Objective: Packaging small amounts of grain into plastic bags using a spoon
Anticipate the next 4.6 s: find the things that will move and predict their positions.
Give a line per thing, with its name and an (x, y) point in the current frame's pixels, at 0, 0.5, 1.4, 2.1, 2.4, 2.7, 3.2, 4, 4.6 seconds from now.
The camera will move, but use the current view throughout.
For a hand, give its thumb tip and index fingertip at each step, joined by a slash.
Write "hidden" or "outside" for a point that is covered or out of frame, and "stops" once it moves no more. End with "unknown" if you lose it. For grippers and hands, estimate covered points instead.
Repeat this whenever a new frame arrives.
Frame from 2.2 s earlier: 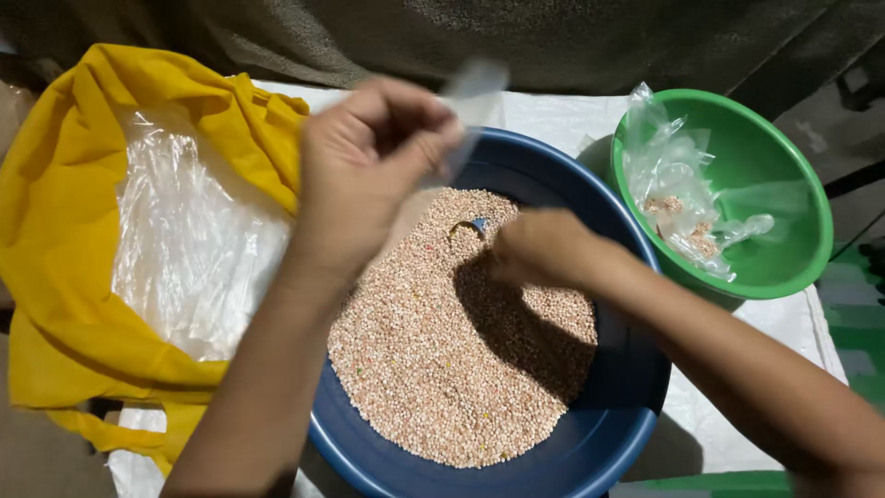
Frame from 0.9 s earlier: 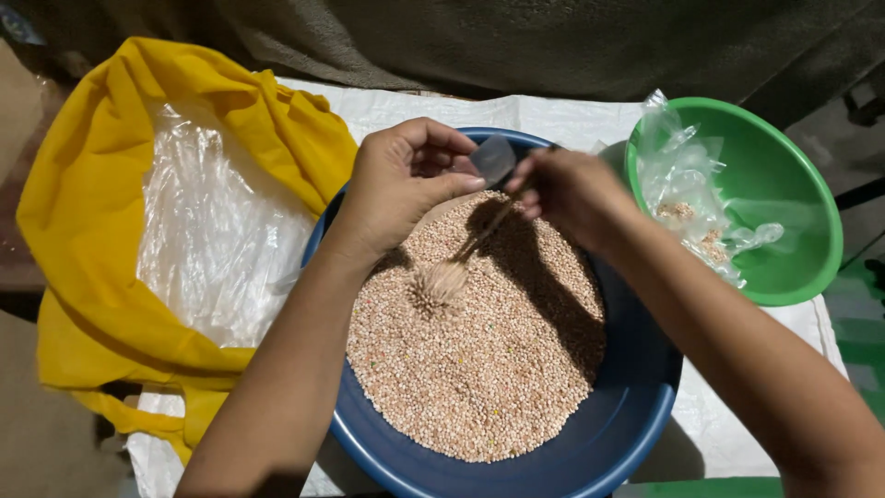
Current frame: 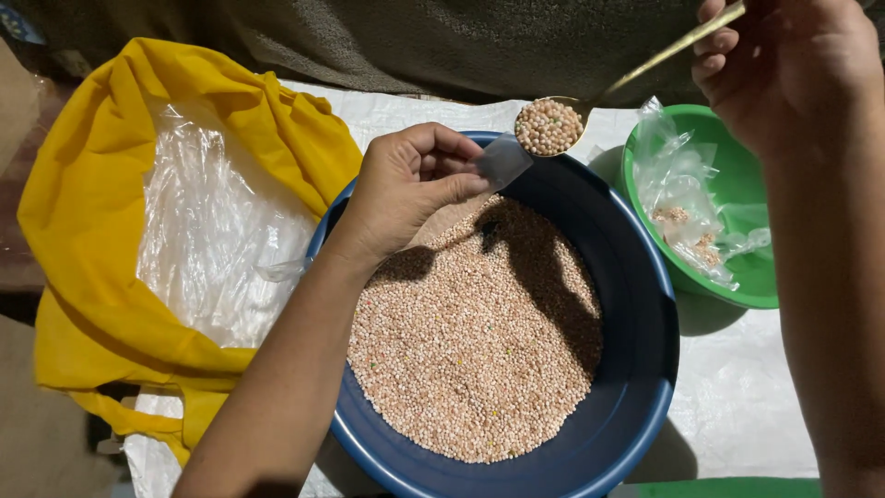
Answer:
gold long-handled spoon: (625, 79) (621, 77) hidden (512, 301) (556, 264) (681, 147) (744, 100) (716, 72) (517, 275)
narrow clear plastic bag: (467, 194) (466, 195) (468, 196) (460, 196) (459, 207) (450, 217) (487, 267) (476, 258) (495, 212)
left hand: (489, 188)/(480, 157) (487, 189)/(479, 157) (487, 187)/(476, 158) (490, 176)/(482, 142) (491, 180)/(485, 148) (486, 190)/(486, 154) (526, 238)/(528, 174) (516, 234)/(510, 168) (539, 167)/(528, 110)

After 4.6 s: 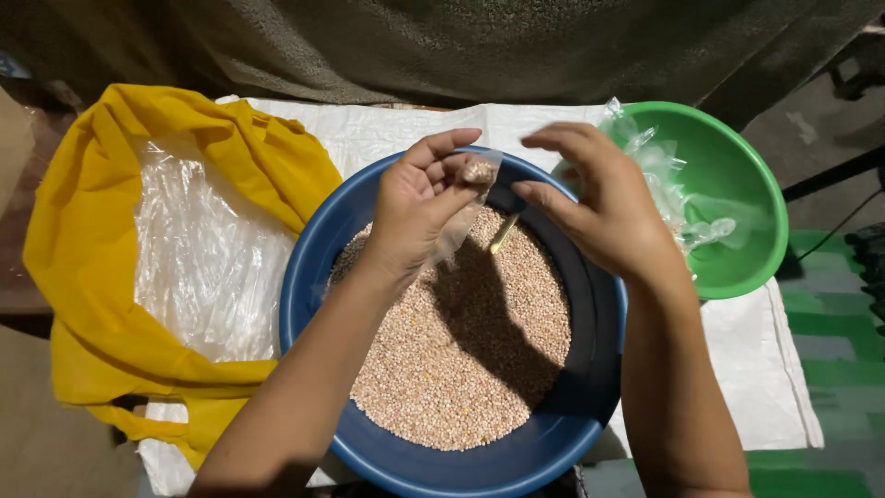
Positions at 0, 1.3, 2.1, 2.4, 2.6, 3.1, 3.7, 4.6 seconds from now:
narrow clear plastic bag: (451, 228) (519, 206) (469, 171) (437, 162) (446, 159) (500, 176) (496, 157) (446, 127)
left hand: (487, 186)/(475, 133) (499, 252)/(512, 216) (479, 228)/(486, 236) (479, 213)/(478, 223) (468, 217)/(474, 228) (471, 213)/(474, 245) (467, 206)/(469, 243) (410, 114)/(419, 114)
right hand: (519, 185)/(521, 143) (528, 130)/(533, 134) (528, 153)/(474, 124) (439, 211)/(410, 178) (446, 175)/(413, 178) (540, 103)/(504, 110) (501, 109)/(485, 147) (496, 131)/(491, 145)

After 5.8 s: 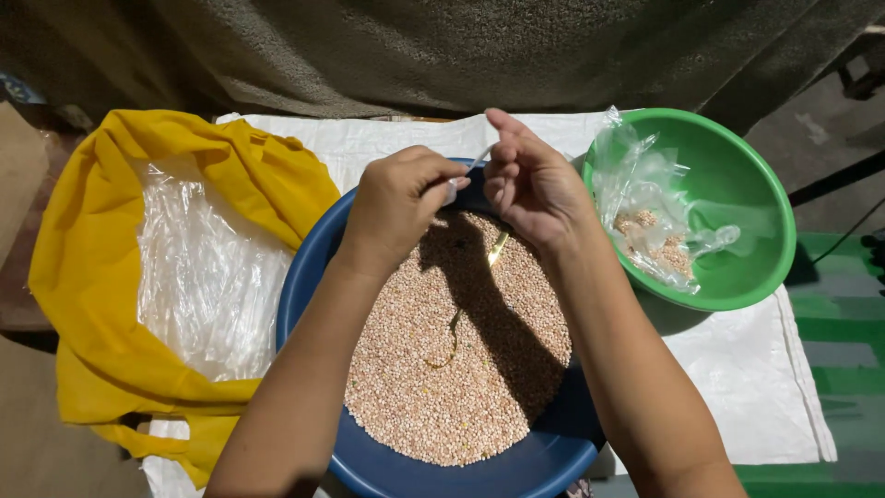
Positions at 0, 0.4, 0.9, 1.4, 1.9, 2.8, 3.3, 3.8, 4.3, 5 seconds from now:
gold long-handled spoon: (474, 289) (474, 289) (474, 289) (474, 289) (474, 289) (474, 289) (474, 289) (474, 289) (469, 296) (518, 278)
narrow clear plastic bag: (467, 169) (421, 154) (452, 156) (449, 161) (477, 156) hidden hidden hidden hidden hidden
narrow clear plastic bag: hidden hidden hidden hidden hidden hidden (226, 183) (477, 238) (385, 259) (370, 294)
left hand: (461, 181)/(471, 169) (418, 154)/(424, 151) (459, 157)/(461, 169) (451, 156)/(454, 162) (475, 178)/(466, 160) (159, 231)/(168, 237) (313, 223)/(308, 215) (419, 276)/(417, 261) (428, 216)/(411, 209) (416, 234)/(407, 194)
right hand: (500, 141)/(490, 113) (436, 193)/(438, 174) (465, 160)/(468, 155) (469, 170)/(464, 168) (495, 158)/(491, 153) (557, 314)/(553, 309) (519, 310)/(514, 264) (536, 226)/(536, 218) (499, 288)/(473, 270) (552, 249)/(544, 240)

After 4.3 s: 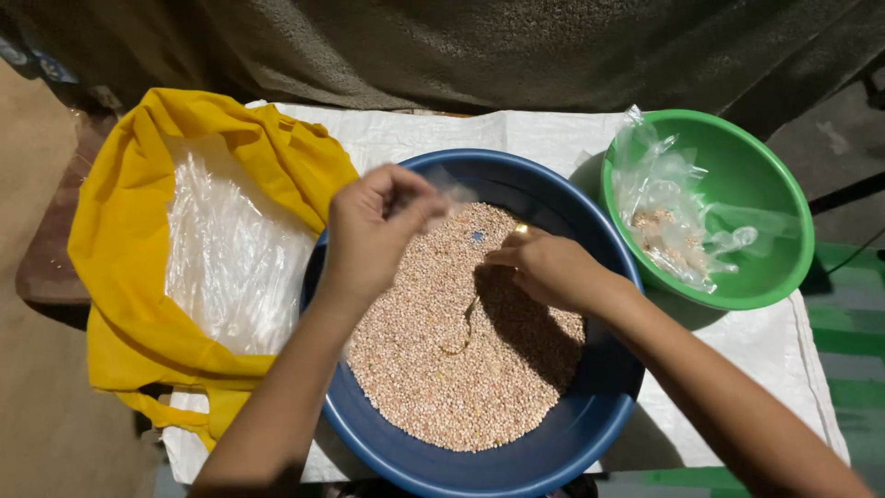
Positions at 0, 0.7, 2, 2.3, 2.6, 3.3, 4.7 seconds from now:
gold long-handled spoon: (483, 288) (534, 270) (574, 157) (562, 157) (562, 149) (580, 128) (521, 236)
narrow clear plastic bag: (408, 242) (389, 278) (405, 327) (406, 326) (405, 328) (390, 339) (385, 323)
left hand: (452, 201)/(435, 194) (437, 220)/(429, 181) (458, 257)/(461, 243) (465, 259)/(464, 247) (467, 258)/(466, 243) (465, 255)/(463, 238) (453, 245)/(455, 214)
right hand: (513, 280)/(488, 261) (569, 241)/(561, 233) (652, 75)/(635, 97) (632, 76)/(615, 97) (630, 63)/(610, 91) (662, 35)/(656, 64) (551, 178)/(545, 171)

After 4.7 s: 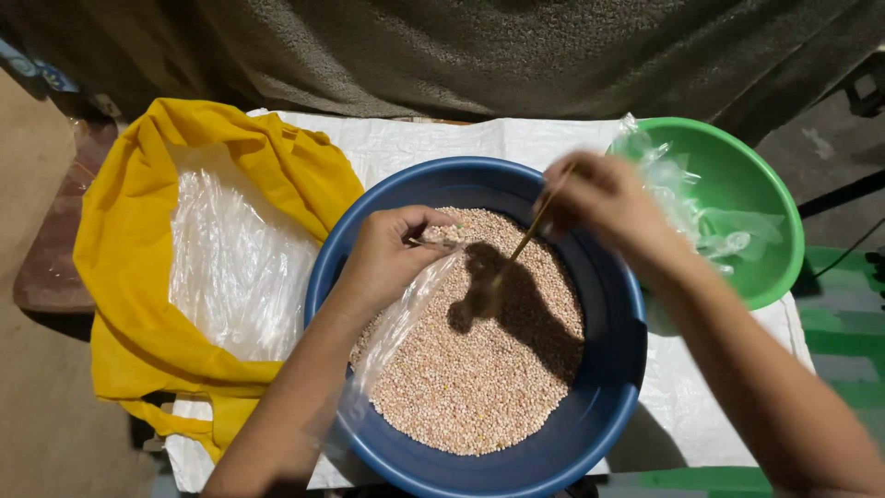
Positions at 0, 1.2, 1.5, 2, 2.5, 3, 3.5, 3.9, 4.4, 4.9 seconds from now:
gold long-handled spoon: (523, 242) (497, 303) stops
narrow clear plastic bag: (390, 329) (495, 184) (547, 164) (552, 194) (559, 177) (515, 199) (557, 182) (533, 169) (547, 203) (508, 161)
left hand: (456, 252)/(459, 222) (517, 250)/(511, 228) (515, 258)/(526, 267) (498, 261)/(519, 263) (513, 246)/(528, 266) (517, 237)/(516, 267) (524, 263)/(515, 291) (510, 249)/(506, 284) (514, 298)/(504, 340) (453, 160)/(451, 164)
right hand: (552, 185)/(546, 179) (548, 155)/(553, 153) (641, 40)/(651, 50) (478, 222)/(452, 213) (639, 91)/(571, 103) (533, 154)/(488, 177) (606, 62)/(598, 113) (520, 187)/(456, 184) (575, 90)/(560, 140) (611, 122)/(526, 143)

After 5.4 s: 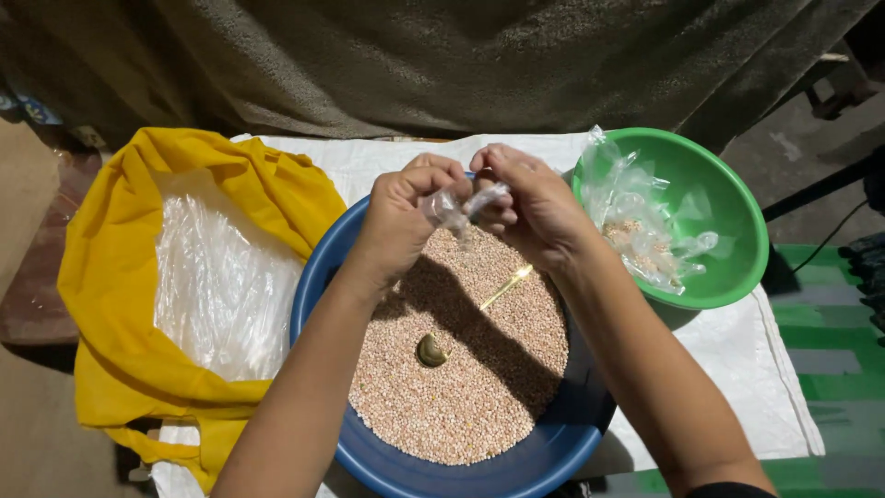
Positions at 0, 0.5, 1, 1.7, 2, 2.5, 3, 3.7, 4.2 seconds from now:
narrow clear plastic bag: (459, 208) (451, 195) (436, 164) (462, 181) (450, 184) (458, 198) (733, 173) (661, 241) (661, 241)
left hand: (487, 203)/(473, 213) (454, 177)/(459, 188) (436, 173)/(434, 173) (470, 188)/(470, 196) (456, 177)/(470, 191) (443, 176)/(458, 192) (464, 188)/(463, 183) (467, 201)/(464, 196) (313, 187)/(312, 182)
right hand: (491, 152)/(472, 167) (497, 162)/(491, 150) (445, 215)/(453, 188) (476, 189)/(481, 178) (458, 204)/(455, 186) (468, 183)/(475, 190) (743, 148)/(754, 158) (515, 292)/(506, 291) (512, 288)/(508, 282)

